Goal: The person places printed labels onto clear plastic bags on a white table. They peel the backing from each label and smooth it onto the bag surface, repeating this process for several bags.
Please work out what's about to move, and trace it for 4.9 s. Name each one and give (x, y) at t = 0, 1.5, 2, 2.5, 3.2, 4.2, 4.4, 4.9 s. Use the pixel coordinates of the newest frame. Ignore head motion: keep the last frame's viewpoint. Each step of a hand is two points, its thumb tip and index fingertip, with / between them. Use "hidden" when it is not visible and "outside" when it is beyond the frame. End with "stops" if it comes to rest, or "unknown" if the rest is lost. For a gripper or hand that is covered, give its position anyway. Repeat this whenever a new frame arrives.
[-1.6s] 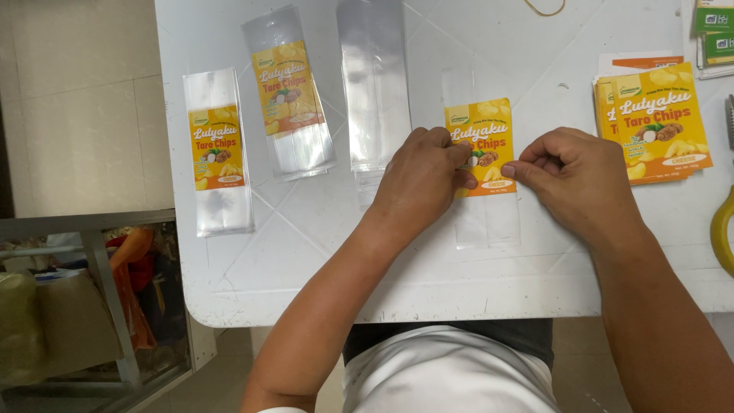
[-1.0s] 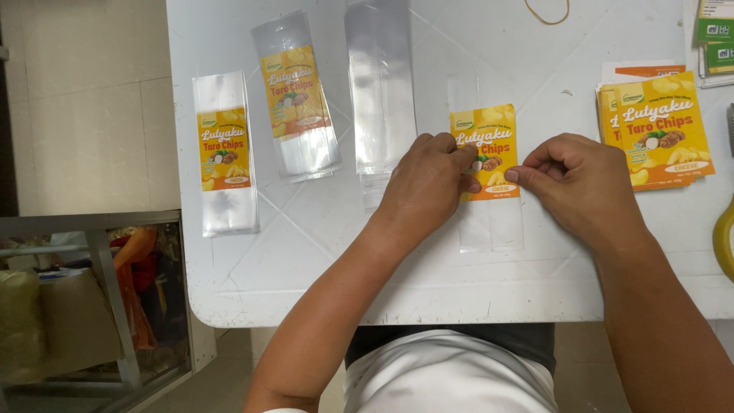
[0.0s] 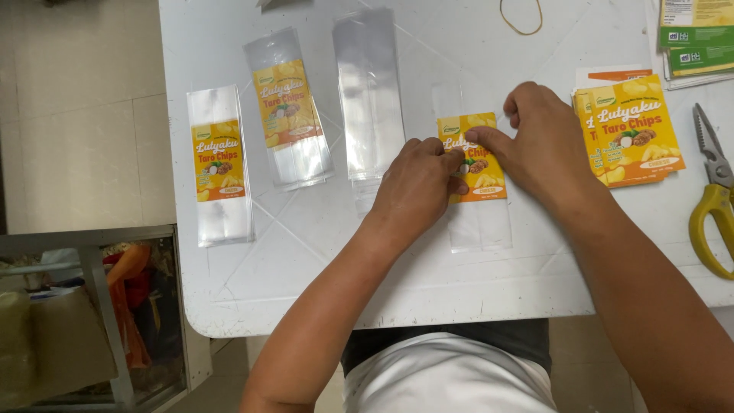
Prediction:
yellow taro chips label: (473, 157) (472, 155) (473, 204) (481, 215) (281, 107) stops
clear plastic bag: (473, 166) (472, 164) (474, 221) (487, 226) (284, 117) stops
white backing paper: hidden (430, 325) (370, 275) (221, 211) outside outside stops
yellow taro chips label: (635, 128) (635, 128) (635, 128) (635, 128) (635, 128) (654, 115) (666, 121) (651, 156)
clear plastic bag: (369, 95) (369, 95) (369, 95) (369, 95) (369, 95) (346, 124) (340, 124) (466, 199)
left hand: (462, 186)/(461, 164) (396, 314)/(394, 266) (343, 267)/(346, 259) (213, 238)/(214, 221) outside (370, 203)/(364, 173) (352, 194)/(352, 180) (467, 289)/(480, 272)
right hand: (478, 131)/(509, 117) (445, 189)/(491, 125) (451, 320)/(458, 220) (510, 261)/(514, 232) (356, 246)/(354, 212) (656, 117)/(660, 127) (672, 126)/(671, 116) (658, 172)/(690, 167)

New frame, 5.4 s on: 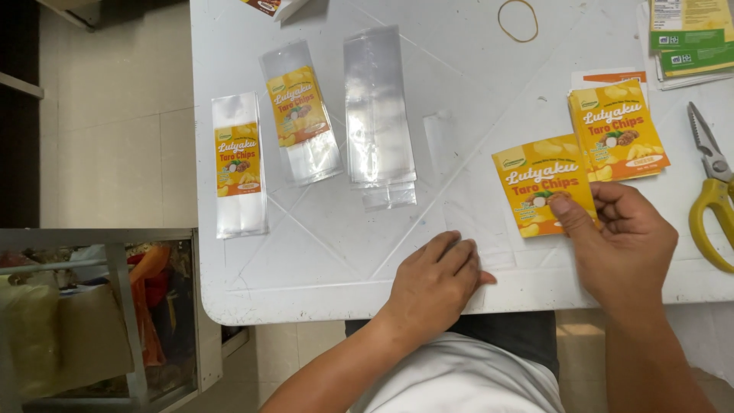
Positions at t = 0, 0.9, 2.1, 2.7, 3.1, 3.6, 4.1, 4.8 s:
yellow taro chips label: (545, 186) (432, 201) (458, 220) (459, 212) (460, 207) (486, 172) (492, 175) (481, 232)
clear plastic bag: (468, 193) (465, 180) stops
left hand: (495, 270)/(473, 256) (438, 196)/(433, 190) (490, 217)/(452, 229) (490, 212)/(454, 224) (491, 208)/(454, 223) (493, 205)/(486, 202) (499, 208)/(506, 208) (455, 196)/(459, 197)
right hand: (558, 200)/(577, 192) (475, 238)/(484, 198) (509, 221)/(545, 197) (510, 220)/(541, 202) (511, 213)/(533, 197) (536, 203)/(580, 189) (524, 208)/(564, 204) (490, 237)/(475, 217)

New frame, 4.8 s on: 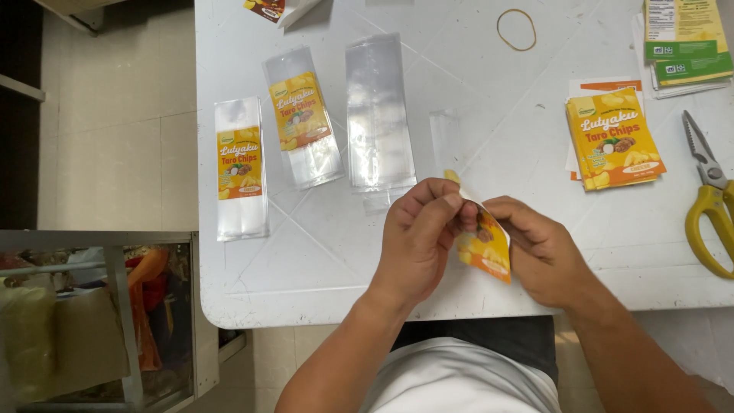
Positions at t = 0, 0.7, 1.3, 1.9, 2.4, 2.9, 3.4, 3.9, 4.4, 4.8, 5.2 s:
yellow taro chips label: (482, 235) (472, 186) (473, 177) (472, 178) (472, 179) (472, 178) (472, 179) (470, 180) (471, 185) (482, 176) (479, 142)
clear plastic bag: (467, 178) (467, 178) (465, 174) (465, 176) (466, 178) (467, 177) (467, 179) (467, 181) (470, 186) (487, 186) (490, 192)
left hand: (457, 199)/(461, 200) (457, 184)/(448, 131) (466, 190)/(459, 193) (459, 193)/(455, 197) (465, 197)/(459, 193) (464, 199)/(456, 195) (463, 199)/(456, 191) (463, 198)/(452, 202) (445, 202)/(454, 171) (436, 178)/(432, 121) (481, 166)/(438, 119)
right hand: (491, 240)/(476, 221) (488, 189)/(492, 193) (492, 187)/(507, 191) (489, 189)/(507, 192) (488, 190)/(507, 192) (489, 191)/(508, 193) (488, 191)/(507, 192) (474, 142)/(509, 137) (475, 157)/(470, 153) (484, 153)/(475, 149) (488, 154)/(478, 147)

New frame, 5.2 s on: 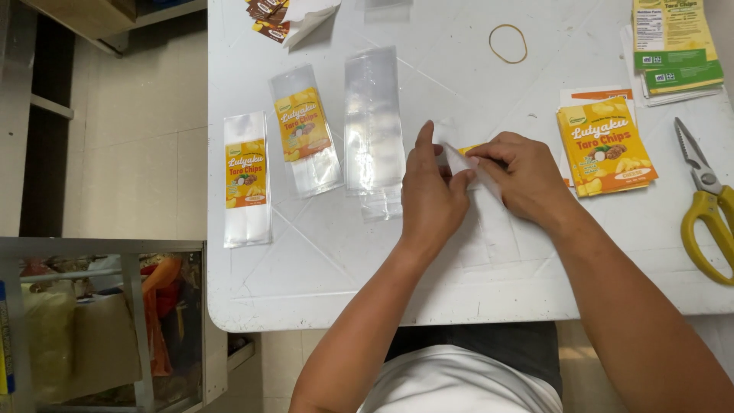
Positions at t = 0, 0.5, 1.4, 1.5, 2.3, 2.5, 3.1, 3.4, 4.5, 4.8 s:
yellow taro chips label: (470, 153) (468, 196) (485, 242) (498, 230) (303, 123) (309, 128) stops
clear plastic bag: (479, 200) (468, 204) (487, 249) (501, 237) (306, 132) stops
white backing paper: (468, 181) (411, 295) outside outside outside outside outside outside hidden hidden
yellow taro chips label: (607, 146) (607, 146) (607, 146) (607, 146) (607, 146) (607, 146) (615, 146) (648, 142) (540, 208) (503, 224)
clear plastic bag: (374, 120) (374, 120) (374, 120) (374, 120) (374, 120) (374, 120) (374, 129) (371, 131) (457, 191) (455, 180)
left hand: (468, 175)/(427, 131) (378, 302)/(360, 274) outside (289, 36)/(270, 7) (299, 270)/(299, 256) (363, 244)/(355, 213) (383, 216)/(378, 184) (346, 189)/(354, 178) (488, 256)/(471, 251) (481, 244)/(459, 235)
right hand: (477, 163)/(467, 157) (445, 220)/(466, 168) (478, 319)/(475, 267) (501, 290)/(491, 256) (295, 197)/(316, 141) (379, 164)/(393, 129) (617, 146)/(648, 125) (667, 135)/(682, 133) (555, 210)/(572, 205) (515, 228)/(523, 222)

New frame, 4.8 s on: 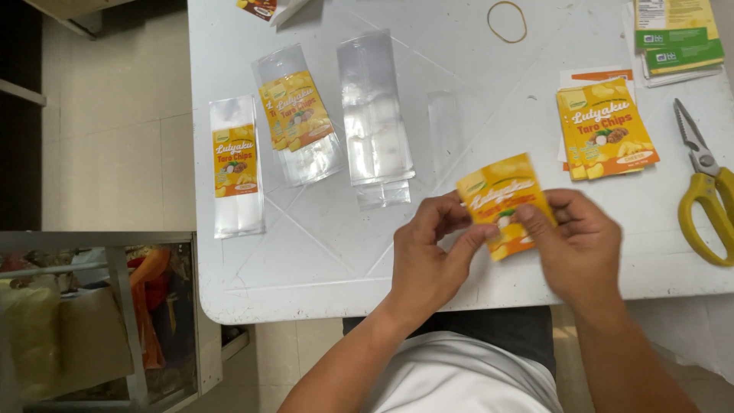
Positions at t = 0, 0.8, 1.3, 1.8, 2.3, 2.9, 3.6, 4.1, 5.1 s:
yellow taro chips label: (508, 206) (453, 228) (458, 230) (461, 219) (464, 212) (466, 212) (477, 181) (479, 184) (471, 187)
left hand: (487, 227)/(465, 219) (484, 222)/(456, 230) (489, 224)/(461, 231) (487, 220)/(463, 228) (488, 215)/(462, 226) (488, 211)/(462, 229) (491, 217)/(495, 215) (490, 222)/(488, 227) (461, 174)/(461, 176)
right hand: (520, 210)/(527, 204) (500, 231)/(515, 215) (506, 233)/(530, 224) (505, 229)/(532, 224) (504, 225)/(533, 223) (507, 223)/(539, 215) (513, 219)/(557, 213) (512, 225)/(552, 215) (489, 201)/(490, 216)

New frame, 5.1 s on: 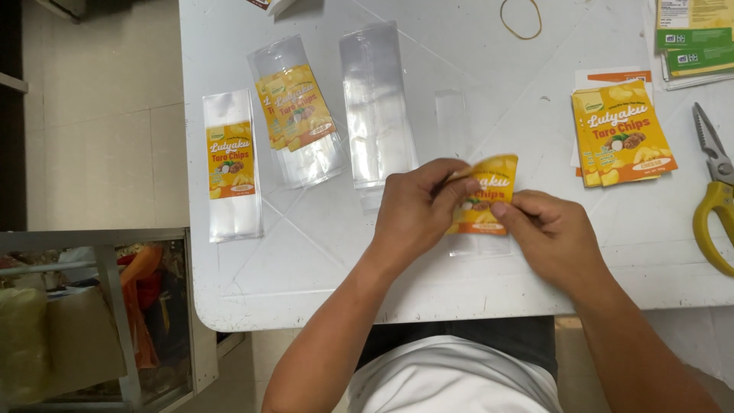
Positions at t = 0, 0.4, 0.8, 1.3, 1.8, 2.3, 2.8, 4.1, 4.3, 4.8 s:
yellow taro chips label: (482, 196) (472, 174) (471, 173) (471, 167) stops
left hand: (471, 182)/(471, 183) (465, 181)/(441, 134) (464, 188)/(454, 186) (463, 189)/(458, 175) (460, 187)/(450, 189) (459, 186)/(452, 186) (457, 190)/(451, 188) (457, 188)/(462, 168) (458, 190)/(462, 168) (459, 191)/(460, 154)
right hand: (498, 208)/(498, 223) (489, 188)/(503, 193) (499, 187)/(510, 188) (497, 181)/(510, 183) stops

